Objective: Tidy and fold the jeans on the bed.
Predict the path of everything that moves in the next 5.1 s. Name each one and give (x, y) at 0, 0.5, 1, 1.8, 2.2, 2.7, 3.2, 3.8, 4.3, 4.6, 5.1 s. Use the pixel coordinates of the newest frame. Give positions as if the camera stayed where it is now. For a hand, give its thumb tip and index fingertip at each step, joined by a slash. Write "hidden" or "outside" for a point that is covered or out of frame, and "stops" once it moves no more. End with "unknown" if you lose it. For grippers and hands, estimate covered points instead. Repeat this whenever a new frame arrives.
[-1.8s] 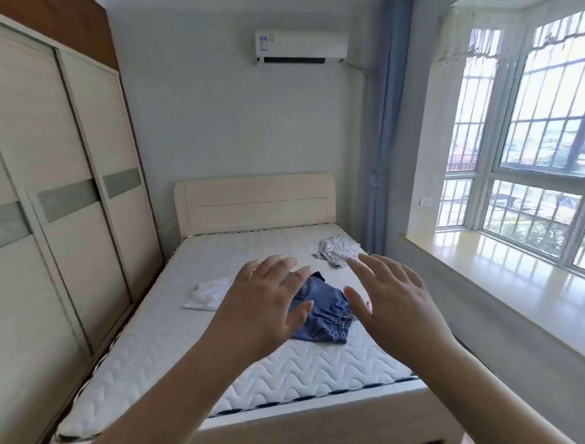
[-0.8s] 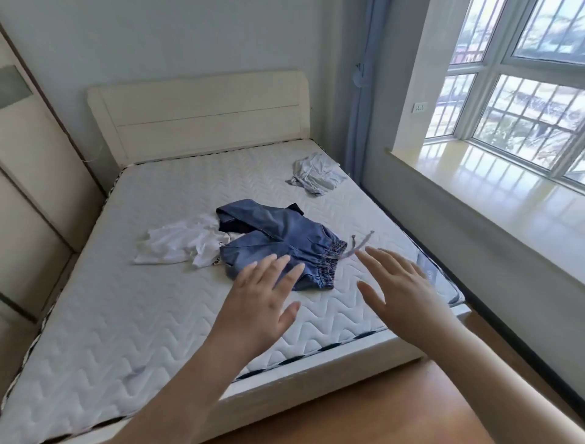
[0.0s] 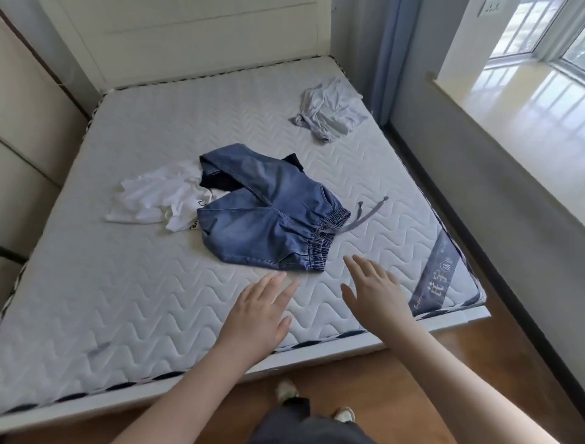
blue jeans: (270, 209) (270, 209) (270, 209) (271, 210) (269, 215) (274, 217) (279, 208) (280, 201) (273, 204) (277, 206) (283, 208)
left hand: (282, 336)/(288, 296) (295, 278)/(301, 252) (310, 261)/(312, 240) (330, 268)/(314, 246) (321, 267)/(315, 250) (308, 261)/(311, 254) (280, 242)/(290, 232) (253, 199)/(262, 193) (260, 201)/(273, 190) (257, 204)/(267, 195) (263, 214)/(277, 209)
right hand: (342, 280)/(347, 252) (334, 266)/(338, 242) (335, 241)/(335, 222) (348, 222)/(339, 207) (349, 224)/(337, 211) (347, 227)/(342, 221) (349, 219)/(351, 220) (342, 185)/(337, 184) (320, 199)/(318, 201) (344, 185)/(339, 192) (353, 185)/(346, 185)

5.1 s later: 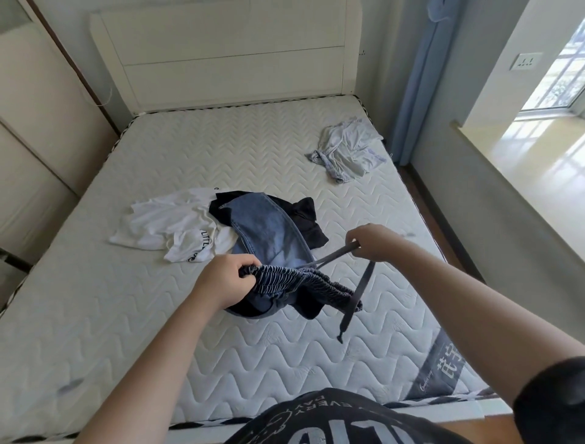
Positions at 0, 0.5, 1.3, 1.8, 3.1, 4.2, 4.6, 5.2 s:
blue jeans: (279, 261) (277, 263) (278, 273) (275, 269) (280, 268) (292, 244) (297, 262) (299, 278)
left hand: (246, 279)/(261, 276) (246, 284)/(264, 278) (251, 300)/(268, 297) (254, 284)/(267, 282) (243, 266)/(249, 262) (248, 203)/(264, 214) (284, 192)/(281, 170) (294, 221)/(284, 200)
right hand: (355, 249)/(348, 247) (375, 238)/(382, 240) (365, 248)/(358, 237) (337, 307)/(336, 300) (337, 286)/(350, 293) (339, 191)/(338, 172) (309, 188)/(312, 160) (303, 205)/(292, 200)

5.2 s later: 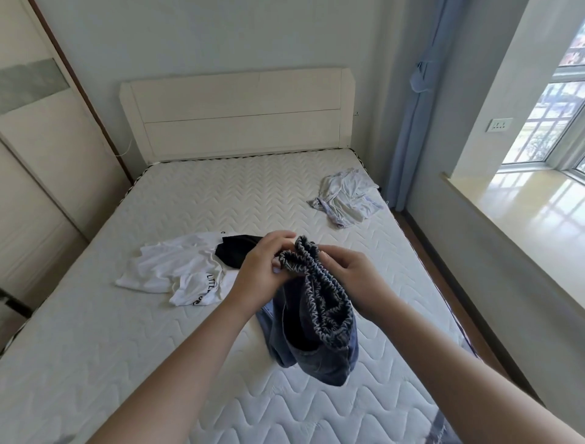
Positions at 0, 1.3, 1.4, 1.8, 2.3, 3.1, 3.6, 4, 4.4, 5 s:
blue jeans: (313, 320) (316, 324) (318, 324) (322, 322) (324, 317) (331, 305) (333, 309) (332, 308) (360, 289) (336, 268)
left hand: (307, 267)/(299, 249) (322, 294)/(307, 282) (319, 294)/(306, 279) (318, 302)/(309, 275) (312, 290)/(307, 268) (323, 289)/(323, 235) (329, 287)/(330, 265) (324, 284)/(324, 263) (346, 271)/(351, 242) (322, 245)/(319, 213)
right hand: (315, 253)/(306, 249) (373, 297)/(373, 305) (374, 293)/(373, 302) (377, 272)/(370, 277) (374, 277)/(376, 280) (356, 275)/(379, 243) (353, 269)/(370, 243) (369, 294)/(372, 287) (384, 306)/(372, 318) (386, 254)/(362, 261)

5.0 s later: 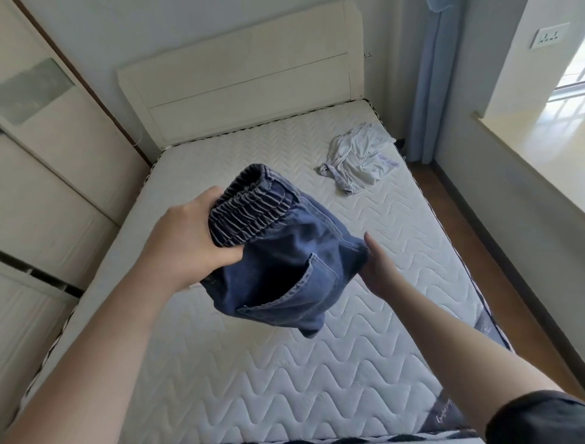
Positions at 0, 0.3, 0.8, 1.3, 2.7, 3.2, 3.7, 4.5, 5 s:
blue jeans: (288, 261) (276, 250) (289, 276) (297, 413) (195, 376) (168, 372) (182, 372) (211, 380) (222, 384)
left hand: (241, 248)/(232, 213) (195, 245)/(172, 219) (152, 287)/(137, 248) (183, 416)/(175, 388) (115, 399)/(115, 388) (98, 381)/(95, 378) (123, 377)/(128, 368) (251, 398)/(262, 391) (265, 408)/(274, 402)
right hand: (361, 233)/(339, 242) (363, 218)/(353, 213) (417, 116)/(404, 120) (337, 317)/(344, 322) (219, 327)/(217, 325) (176, 340)/(179, 329) (198, 359)/(206, 346) (322, 439)/(347, 431) outside

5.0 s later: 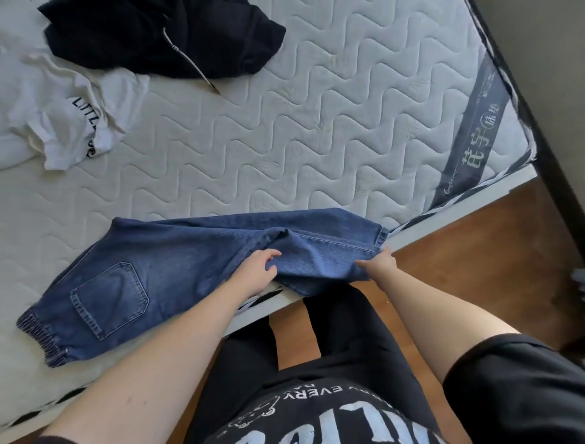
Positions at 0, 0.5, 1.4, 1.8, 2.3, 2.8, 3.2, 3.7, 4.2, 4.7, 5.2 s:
blue jeans: (206, 265) (195, 271) (189, 278) (198, 271) (136, 273) (69, 337) outside outside (130, 424) (168, 380) (132, 370)
left hand: (272, 264)/(278, 253) (271, 270)/(279, 258) (235, 281)/(254, 264) (254, 286)/(254, 275) (169, 283)/(166, 272) (78, 318)/(72, 292) (67, 286)/(56, 255) (121, 285)/(161, 273) (232, 362)/(211, 302) (226, 253)/(230, 220) (242, 138)/(228, 156)
right hand: (356, 262)/(381, 254) (350, 259)/(355, 262) (354, 277)/(375, 268) (340, 253)/(346, 255) (244, 244)/(244, 243) (118, 279)/(131, 267) (75, 292)/(65, 276) (217, 296)/(251, 223) (310, 285)/(304, 284) (336, 264)/(356, 276) (337, 231)/(370, 250)

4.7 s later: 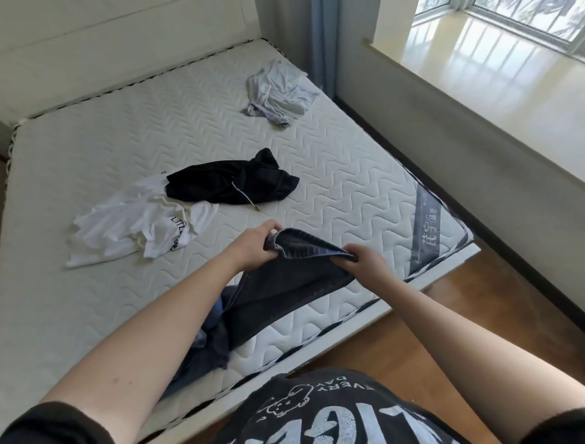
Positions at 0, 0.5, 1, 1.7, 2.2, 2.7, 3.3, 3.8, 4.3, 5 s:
blue jeans: (251, 302) (240, 286) (276, 260) (335, 248) (337, 253) (328, 264) (304, 264) (295, 264) (280, 286) (269, 289)
left hand: (278, 251)/(281, 235) (288, 201)/(283, 206) (328, 194)/(324, 196) (358, 209)/(358, 205) (358, 210)/(362, 210) (348, 224)/(350, 223) (301, 259)/(294, 251) (285, 252)/(285, 252) (279, 271)/(270, 264) (245, 270)/(245, 269)
right hand: (333, 258)/(345, 266) (332, 243)/(350, 254) (367, 257)/(371, 262) (403, 245)/(405, 247) (402, 246)/(399, 248) (398, 258)/(395, 257) (367, 225)/(373, 215) (365, 216)/(370, 217) (340, 247)/(338, 240) (311, 299)/(307, 293)

